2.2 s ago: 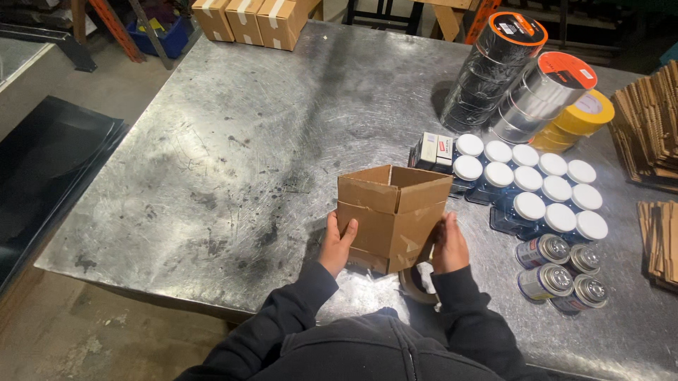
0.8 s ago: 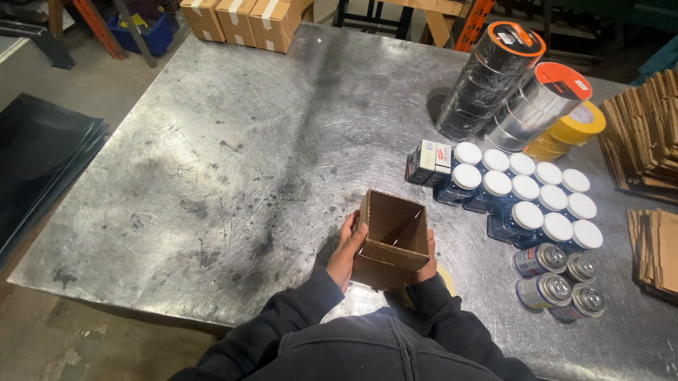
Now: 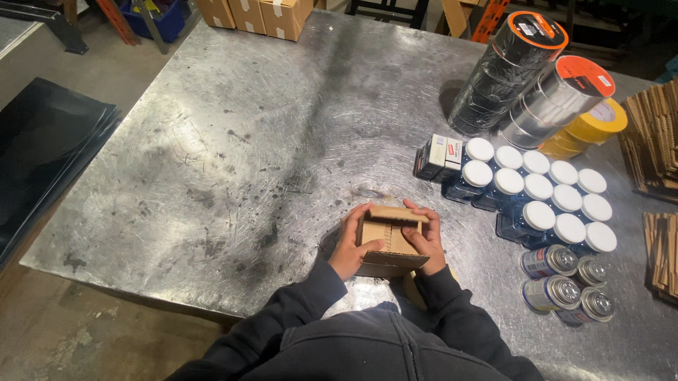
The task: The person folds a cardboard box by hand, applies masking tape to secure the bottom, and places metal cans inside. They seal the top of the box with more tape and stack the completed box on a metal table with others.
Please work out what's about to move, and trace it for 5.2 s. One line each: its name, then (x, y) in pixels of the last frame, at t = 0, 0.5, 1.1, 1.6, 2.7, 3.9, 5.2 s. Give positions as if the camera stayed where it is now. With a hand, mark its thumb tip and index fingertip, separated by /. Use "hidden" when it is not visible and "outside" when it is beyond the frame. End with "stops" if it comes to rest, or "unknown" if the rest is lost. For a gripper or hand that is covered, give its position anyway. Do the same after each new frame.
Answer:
cream masking tape roll: (441, 287) (441, 287) (441, 287) (438, 280) (389, 199) (424, 195) (419, 215)
left hand: (383, 242)/(368, 204) (356, 246)/(372, 208) (380, 239)/(376, 212) (378, 241)/(374, 215) (372, 230)/(380, 217) (381, 219)/(387, 211) (355, 229)/(351, 236)
right hand: (404, 230)/(417, 215) (423, 239)/(416, 218) (443, 232)/(439, 221) (450, 278)/(465, 277) (403, 194)/(408, 202) (420, 198)/(407, 203) (420, 202)/(422, 193)

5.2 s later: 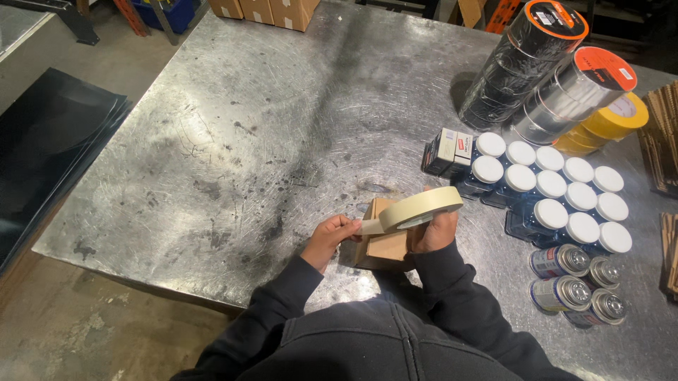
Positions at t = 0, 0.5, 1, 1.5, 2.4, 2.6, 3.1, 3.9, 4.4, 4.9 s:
small cardboard box: (385, 239) (385, 239) (385, 239) (385, 239) (398, 236) (397, 236) (399, 236) (397, 231) (393, 231) (390, 234)
cream masking tape roll: (421, 208) (425, 205) (424, 206) (425, 206) (476, 222) (501, 231) (495, 240) (455, 245) (446, 250) (449, 259)
left hand: (358, 222)/(355, 229) (356, 219)/(355, 225) (363, 223)/(361, 227) (371, 228)/(352, 204) (398, 242)/(381, 186) (397, 241)/(381, 186) (398, 241)/(384, 187) (400, 242)/(395, 218) (432, 287)/(429, 223) (409, 242)/(428, 228)
right hand: (424, 195)/(428, 187) (434, 197)/(442, 193) (434, 199)/(440, 193) (433, 199)/(439, 191) (492, 217)/(497, 215) (513, 217)/(519, 222) (503, 226)/(511, 231) (459, 239)/(463, 239) (448, 243)/(450, 232) (444, 252)/(447, 225)

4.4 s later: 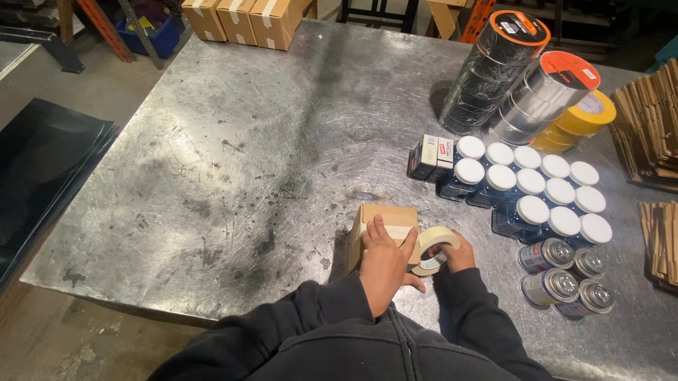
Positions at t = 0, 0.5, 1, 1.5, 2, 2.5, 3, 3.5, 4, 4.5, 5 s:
cream masking tape roll: (434, 251) (435, 256) (435, 269) (434, 270) hidden hidden hidden (431, 280) stops
left hand: (425, 290)/(418, 227) (400, 247)/(417, 232) (402, 250)/(416, 235) (401, 248)/(419, 234) (406, 242)/(388, 227) (393, 248)/(387, 227) (384, 247)/(383, 225) (419, 270)/(415, 245) (360, 236)/(362, 225) (357, 223)/(354, 242) (363, 231)/(354, 217)
right hand: (438, 245)/(440, 235) (434, 255)/(436, 228) (427, 245)/(417, 238) (425, 245)/(421, 244) (422, 246)/(423, 242) (424, 247)/(423, 242) (426, 258)/(427, 254) (419, 278)/(417, 268) (414, 285)/(414, 282) (421, 237)/(414, 245) (436, 228)/(421, 226)

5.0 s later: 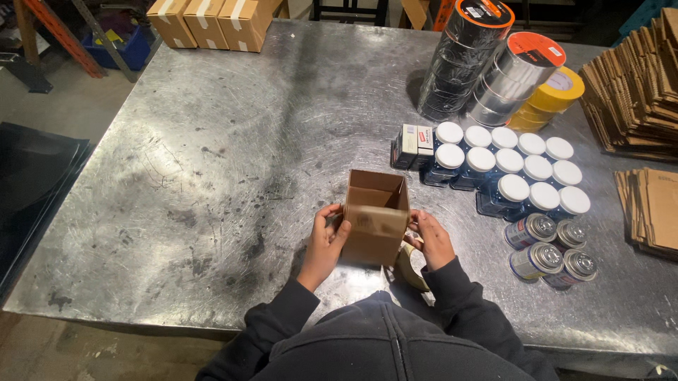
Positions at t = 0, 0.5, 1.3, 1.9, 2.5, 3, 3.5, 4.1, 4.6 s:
small cardboard box: (375, 218) (368, 217) (371, 212) (366, 214) (365, 216) (358, 212) (358, 216) (364, 217) (365, 218)
small metal can: (536, 260) (536, 260) (534, 259) (531, 258) (467, 201) (360, 212) (366, 219) hidden hidden
left hand: (349, 222)/(339, 209) (365, 245)/(341, 211) (358, 243)/(355, 222) (355, 242)/(354, 226) (353, 245)/(353, 227) (350, 244)/(352, 225) (355, 246)/(354, 225) (366, 249)/(360, 216) (361, 228)/(340, 181)
right hand: (421, 212)/(407, 212) (408, 226)/(405, 219) (528, 259)/(559, 249) (522, 264)/(555, 250) (458, 226)/(495, 194) (365, 233)/(357, 195) (370, 221)/(369, 204) (375, 228)/(378, 213) (377, 232)/(401, 208)

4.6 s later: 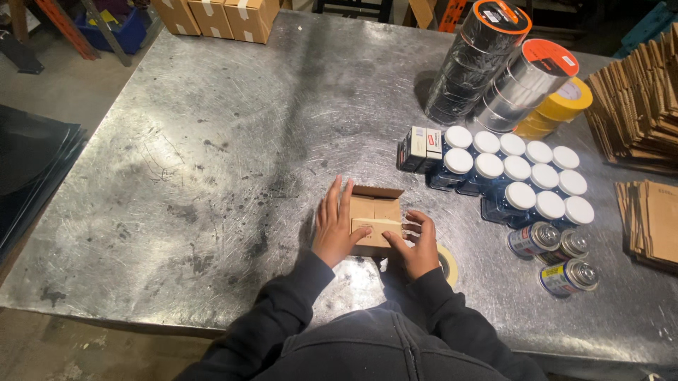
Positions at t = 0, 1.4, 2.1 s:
small cardboard box: (374, 221) (358, 232) (356, 234)
cream masking tape roll: (440, 268) (373, 192) (352, 177)
left hand: (369, 231)/(350, 182) (364, 227)/(352, 210) (335, 197)/(330, 184)
right hand: (385, 235)/(410, 212) (372, 180)/(383, 169) (381, 175)/(374, 167)

